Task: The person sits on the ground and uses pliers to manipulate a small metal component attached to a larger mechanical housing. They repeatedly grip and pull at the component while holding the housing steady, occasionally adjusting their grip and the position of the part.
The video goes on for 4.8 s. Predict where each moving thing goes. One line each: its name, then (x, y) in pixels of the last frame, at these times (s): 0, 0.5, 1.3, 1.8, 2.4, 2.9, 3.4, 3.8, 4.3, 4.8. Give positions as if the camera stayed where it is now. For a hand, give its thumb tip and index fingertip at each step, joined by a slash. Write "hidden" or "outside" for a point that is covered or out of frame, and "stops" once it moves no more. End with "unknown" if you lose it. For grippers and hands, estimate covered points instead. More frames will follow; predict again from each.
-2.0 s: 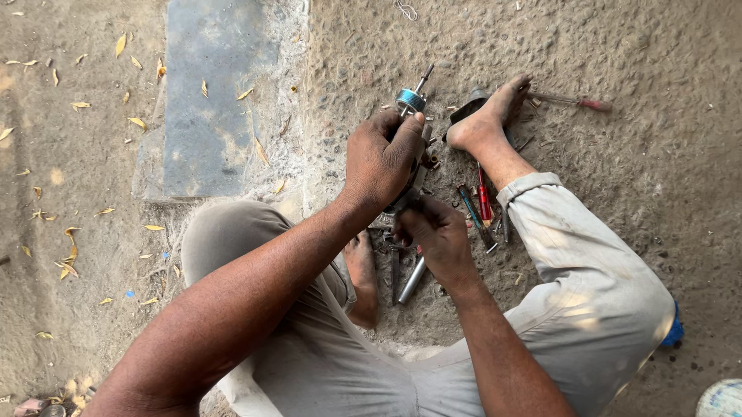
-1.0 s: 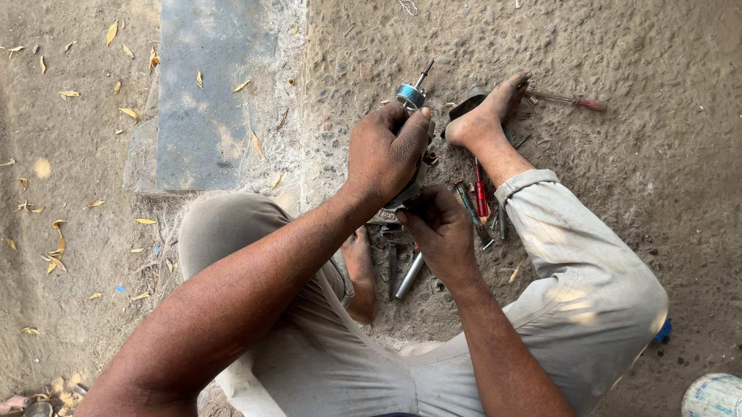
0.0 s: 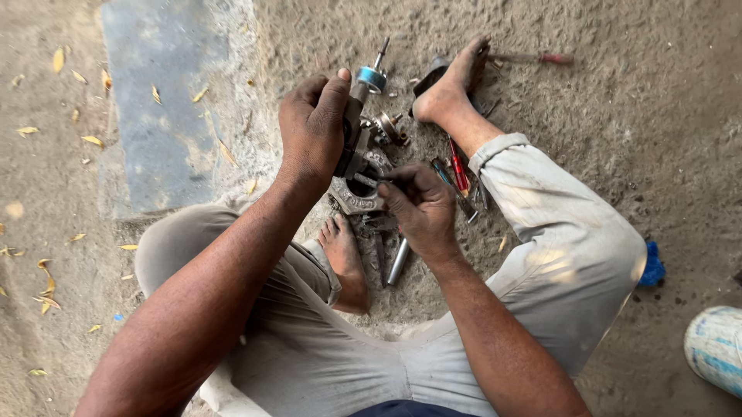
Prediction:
grey metal housing: (348, 133) (301, 128) (297, 145) (310, 131) (273, 85) (269, 97) (288, 108) (303, 107) (304, 107) (315, 124)
red-handled pliers: hidden (401, 217) (401, 217) (401, 217) (406, 217) (420, 159) (359, 152) (368, 155) (370, 159) (379, 172)
small metal bolt: (366, 181) (596, 188) hidden hidden hidden hidden hidden hidden hidden hidden
small metal bolt: hidden hidden hidden (331, 162) (300, 105) (290, 102) (314, 119) (329, 124) (330, 128) (321, 142)
left hand: (343, 73)/(341, 112) (291, 71)/(281, 97) (277, 86)/(295, 105) (269, 69)/(296, 88) (184, 23)/(245, 41) (200, 49)/(228, 58) (225, 63)/(249, 61) (240, 58)/(269, 61) (242, 59)/(275, 67) (278, 38)/(310, 75)
right hand: (384, 190)/(387, 184) (584, 202)/(595, 193) (703, 261)/(694, 272) (392, 221)/(406, 173) (405, 229)/(411, 215) (391, 202)/(397, 210) (347, 197)/(358, 165) (359, 193)/(365, 156) (373, 191)/(367, 152) (375, 194)/(372, 188)

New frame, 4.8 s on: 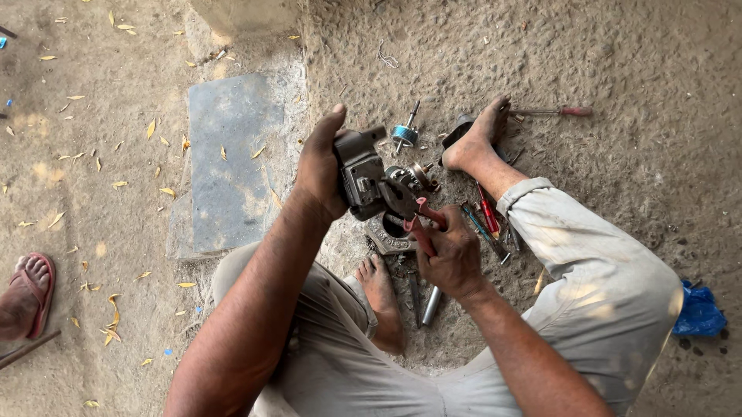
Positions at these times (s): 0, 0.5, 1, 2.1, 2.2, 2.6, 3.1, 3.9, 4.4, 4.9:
grey metal housing: (362, 173) (402, 220) (377, 177) (391, 197) (385, 189) (378, 197) stops
red-handled pliers: (414, 215) (465, 222) (434, 268) (426, 259) (423, 267) (436, 287) (438, 287) (427, 293) (437, 291) (426, 290)
small metal bolt: (366, 188) (399, 242) (396, 209) hidden hidden (393, 230) (395, 233) (392, 233) (396, 234) (392, 229)
left hand: (337, 109)/(358, 135) (420, 158)/(430, 190) (366, 138)/(377, 157) (415, 169)/(400, 181) (394, 153)/(395, 170) (354, 164)/(394, 168) (361, 171)/(398, 174) (361, 163)/(392, 168) (374, 168)/(398, 176) (375, 166)/(389, 173)
right hand: (412, 232)/(409, 227) (473, 211)/(485, 204) (437, 327)/(417, 303) (424, 297)/(427, 270) (423, 308)/(417, 279) (470, 327)/(434, 327) (471, 325)/(443, 333) (463, 334)/(424, 333) (447, 323)/(432, 329) (445, 329)/(412, 313)

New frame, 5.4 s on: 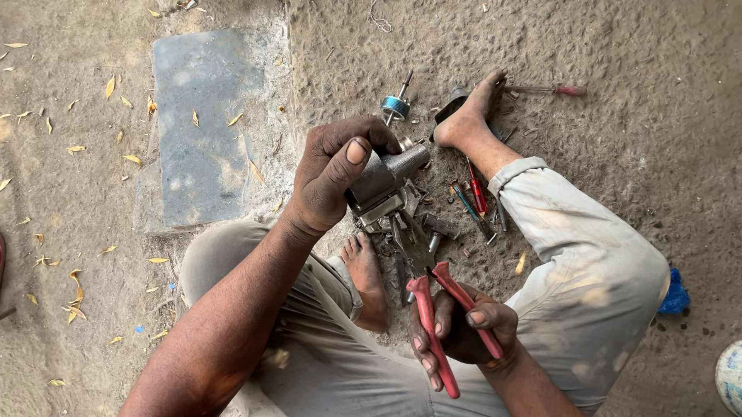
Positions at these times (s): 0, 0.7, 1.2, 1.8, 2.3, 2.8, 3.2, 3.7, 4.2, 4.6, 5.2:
grey metal housing: (377, 184) (377, 174) (377, 184) (383, 179) (378, 185) (387, 183) (381, 181) (384, 183) (385, 169) (376, 163) (393, 170)
red-handled pliers: (428, 278) (418, 252) (439, 264) (412, 258) (447, 265) (420, 254) (433, 269) (422, 252) (380, 256) stops
small metal bolt: (392, 218) (386, 201) (392, 212) (387, 214) (395, 210) (392, 211) (390, 211) (392, 214) hidden hidden hidden
left hand: (360, 152)/(392, 149) (388, 128)/(378, 150) (378, 151)/(390, 151) (401, 145)/(388, 162) (377, 147)/(392, 152) (405, 150)/(390, 167) (388, 144)/(390, 152) (399, 149)/(395, 161) (359, 103)/(360, 142) (342, 99)/(357, 133) (365, 106)/(384, 131)
right hand: (478, 316)/(446, 334) (416, 299)/(402, 264) (478, 308)/(437, 316) (412, 312)/(395, 278) (482, 313)/(424, 315) (409, 298)/(407, 259) (455, 326)/(404, 301) (411, 305)/(412, 289) (441, 211)/(439, 217) (405, 166)/(397, 183) (418, 172)/(411, 180)

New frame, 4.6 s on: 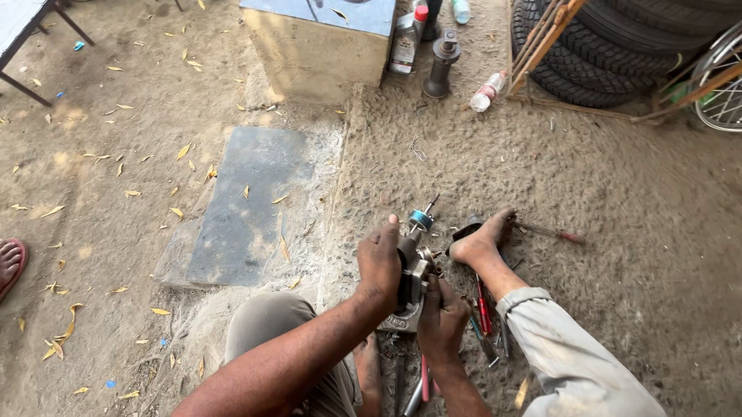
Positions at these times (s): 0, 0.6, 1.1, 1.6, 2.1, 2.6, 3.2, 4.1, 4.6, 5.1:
grey metal housing: (409, 273) (421, 282) stops
left hand: (393, 218)/(398, 245) (409, 225)/(418, 248) (411, 225)/(422, 249) (425, 232)/(426, 256) (436, 238)/(427, 263) (434, 235)/(424, 258) (434, 236)/(422, 259) (423, 229)/(422, 252) (427, 234)/(422, 257) (427, 234)/(420, 259)
right hand: (433, 281)/(422, 293) (443, 288)/(434, 293) (441, 292)/(427, 298) (445, 295)/(425, 299) (447, 296)/(431, 303) (444, 294)/(430, 304) (441, 294)/(430, 307) (437, 304)/(440, 298) stops

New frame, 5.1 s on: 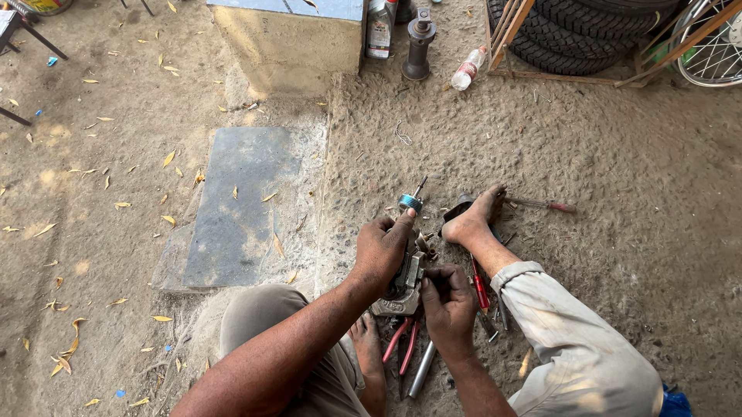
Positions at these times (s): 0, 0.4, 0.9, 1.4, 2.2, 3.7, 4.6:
grey metal housing: (407, 265) (406, 265) (410, 263) (398, 259) (332, 257) (365, 235) (380, 254)
red-handled pliers: (403, 335) (403, 335) (403, 335) (403, 335) (403, 335) (421, 325) (475, 277)
small metal bolt: (423, 276) (423, 272) (429, 267) (469, 258) outside hidden hidden
left hand: (410, 213)/(407, 238) (409, 213)/(409, 235) (415, 206)/(412, 230) (400, 205)/(397, 228) (366, 208)/(380, 222) (341, 188)/(353, 201) (361, 194)/(374, 211)
right hand: (425, 280)/(428, 274) (427, 281)/(429, 275) (431, 274)/(433, 269) (470, 267)/(474, 260) (694, 404)/(699, 412) (417, 301)/(416, 314) (448, 320)/(446, 290)

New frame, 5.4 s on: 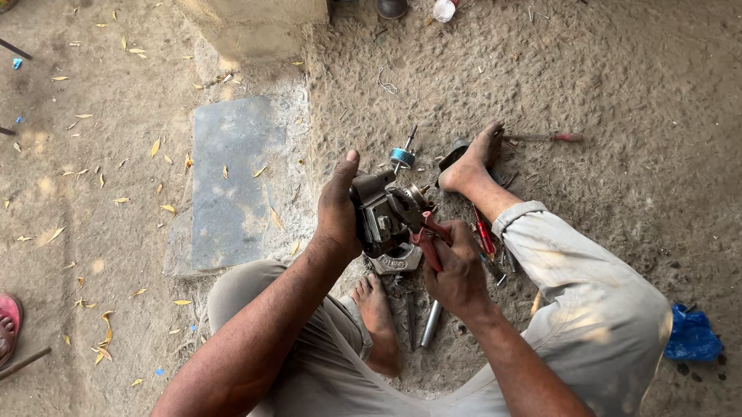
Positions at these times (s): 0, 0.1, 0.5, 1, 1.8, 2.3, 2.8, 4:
grey metal housing: (379, 214) (381, 215) (407, 213) (397, 257) (381, 206) (389, 218) (395, 217) (394, 226)
red-handled pliers: (423, 228) (424, 232) (451, 228) (469, 245) (442, 297) (447, 303) (445, 284) (443, 308)
left hand: (349, 156)/(374, 174) (356, 158)/(379, 171) (388, 163)/(422, 179) (426, 207)/(426, 234) (364, 165)/(381, 184) (390, 186)/(400, 202) (412, 193)/(407, 200) (412, 210)/(406, 210)
right hand: (425, 246)/(416, 233) (428, 247)/(423, 237) (450, 257)/(447, 247) (471, 237)/(481, 226) (460, 363)/(424, 324) (489, 354)/(452, 350) (448, 336)/(444, 305) (478, 360)/(439, 352)

